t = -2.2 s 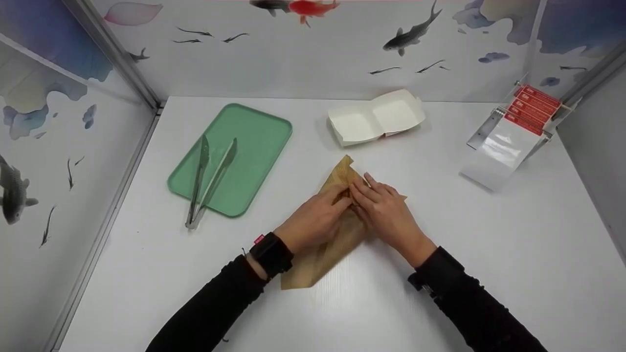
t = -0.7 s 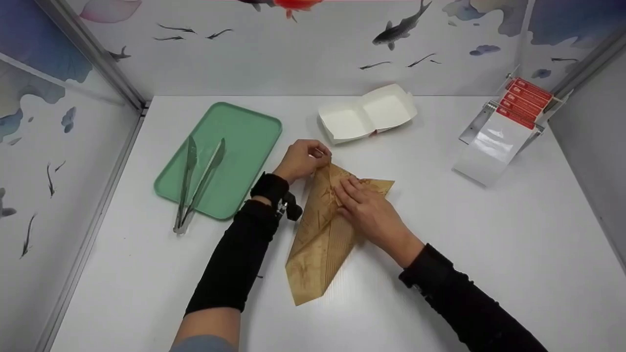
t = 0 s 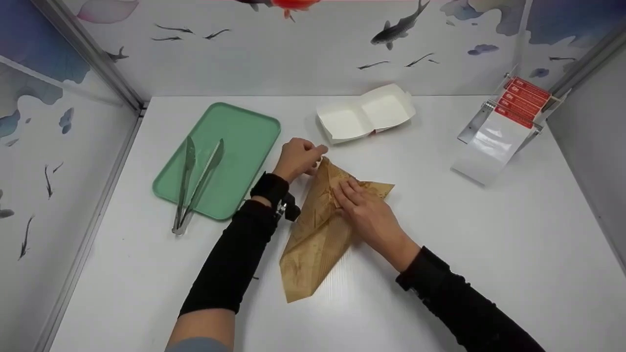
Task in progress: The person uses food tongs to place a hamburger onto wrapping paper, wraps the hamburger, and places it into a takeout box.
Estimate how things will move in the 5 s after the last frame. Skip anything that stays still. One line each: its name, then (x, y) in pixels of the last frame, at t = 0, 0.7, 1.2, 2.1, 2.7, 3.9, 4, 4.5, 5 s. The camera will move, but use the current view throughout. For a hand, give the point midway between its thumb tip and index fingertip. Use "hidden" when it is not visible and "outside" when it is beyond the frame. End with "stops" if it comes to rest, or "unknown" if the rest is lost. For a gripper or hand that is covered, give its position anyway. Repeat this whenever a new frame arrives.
left hand: (327, 157) (320, 163) (344, 173) (351, 193) (352, 194) (346, 195) (347, 196) (353, 196) (343, 187)
right hand: (341, 200) (343, 200) (347, 196) (367, 191) (382, 199) (390, 205) (391, 207) (351, 190) (347, 191)

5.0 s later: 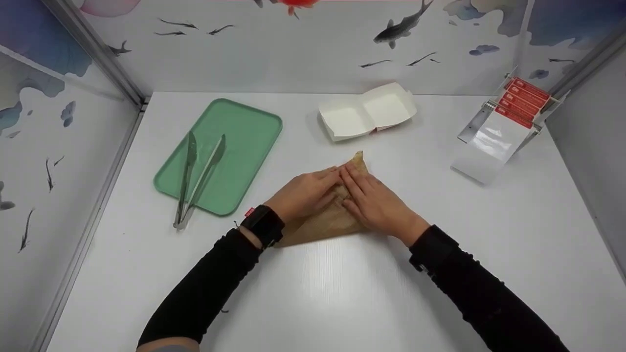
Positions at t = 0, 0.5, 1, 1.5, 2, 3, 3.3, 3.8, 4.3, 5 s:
left hand: (344, 184) (280, 211) (267, 222) (281, 215) (297, 226) (325, 240) (337, 225) (340, 225) (318, 238) (300, 218)
right hand: (348, 188) (346, 190) (344, 190) (344, 192) (345, 194) (344, 196) (342, 198) (340, 206) (341, 209) unknown

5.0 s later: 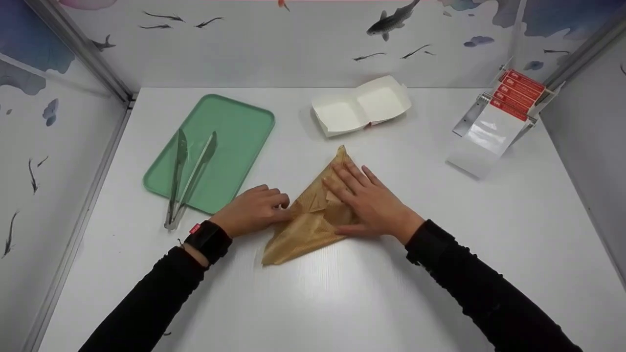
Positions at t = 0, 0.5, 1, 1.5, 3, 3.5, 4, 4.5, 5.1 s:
hamburger in brown wrapping paper: (327, 206) (327, 207) (333, 204) (334, 203) (346, 190) (346, 189) (344, 188) stops
left hand: (294, 216) (310, 205) (329, 193) (333, 195) (328, 190) (323, 193) (319, 192) (325, 190) (330, 188)

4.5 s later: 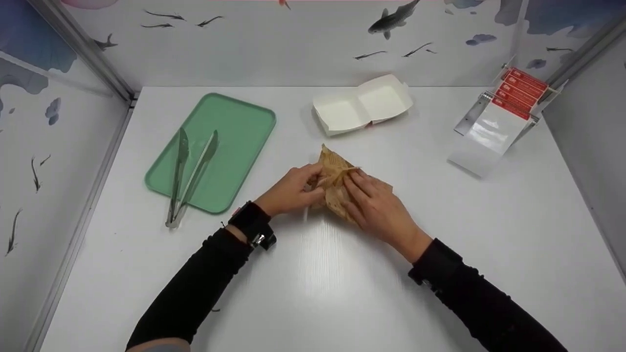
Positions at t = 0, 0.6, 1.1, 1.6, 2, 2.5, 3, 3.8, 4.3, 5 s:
left hand: (326, 189) (331, 187) (314, 202) (317, 199) (311, 198) (302, 193) (303, 187) (348, 186) (346, 186) (350, 189)
right hand: (349, 192) (342, 191) (341, 192) (340, 192) (341, 196) (343, 201) (342, 201) (344, 199) (354, 197) (436, 140)

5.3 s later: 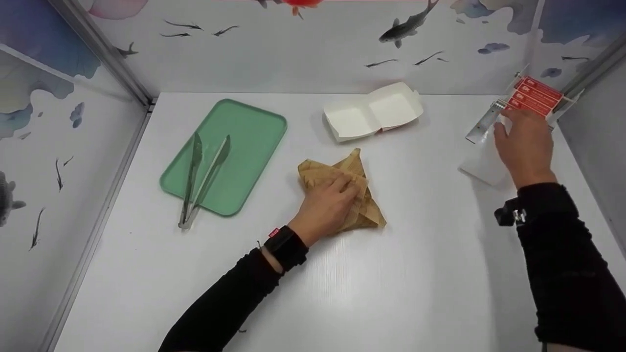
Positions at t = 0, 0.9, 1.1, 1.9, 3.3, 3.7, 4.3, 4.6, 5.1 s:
red sticker label: (519, 116) (511, 111) (509, 109) (512, 104) hidden hidden (381, 163) (369, 170) (357, 175)
right hand: (499, 121) (510, 119) (510, 117) (513, 115) unknown

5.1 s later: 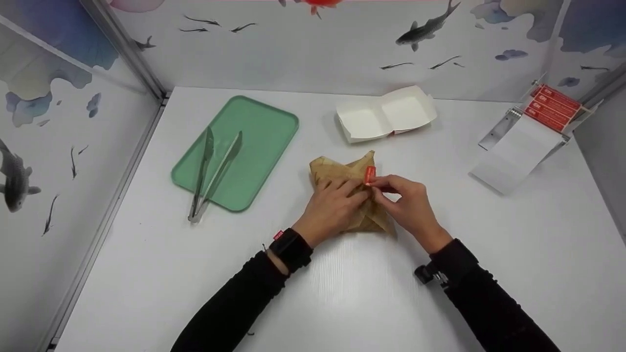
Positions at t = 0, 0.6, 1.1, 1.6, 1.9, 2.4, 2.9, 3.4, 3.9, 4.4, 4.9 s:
hamburger in brown wrapping paper: (353, 193) (353, 193) (353, 193) (353, 193) (353, 194) (350, 193) (340, 192) (326, 190) (321, 188) (317, 187) (316, 184)
red sticker label: (370, 176) (369, 176) (367, 179) (365, 183) (366, 183) (365, 180) (354, 179) (341, 176) (336, 175) (333, 177) (327, 181)
white clamshell takeout box: (386, 114) (386, 114) (386, 114) (386, 114) (386, 114) (386, 114) (386, 114) (386, 123) (394, 126) (392, 158) (386, 178)
left hand: (373, 201) (369, 196) (368, 198) (368, 198) (366, 201) (366, 200) (354, 199) (340, 196) (335, 194) (333, 193) (329, 188)
right hand: (376, 189) (373, 193) (370, 189) (370, 186) (369, 186) (377, 165) (374, 142) (380, 159) (399, 171) (411, 208) (407, 228)

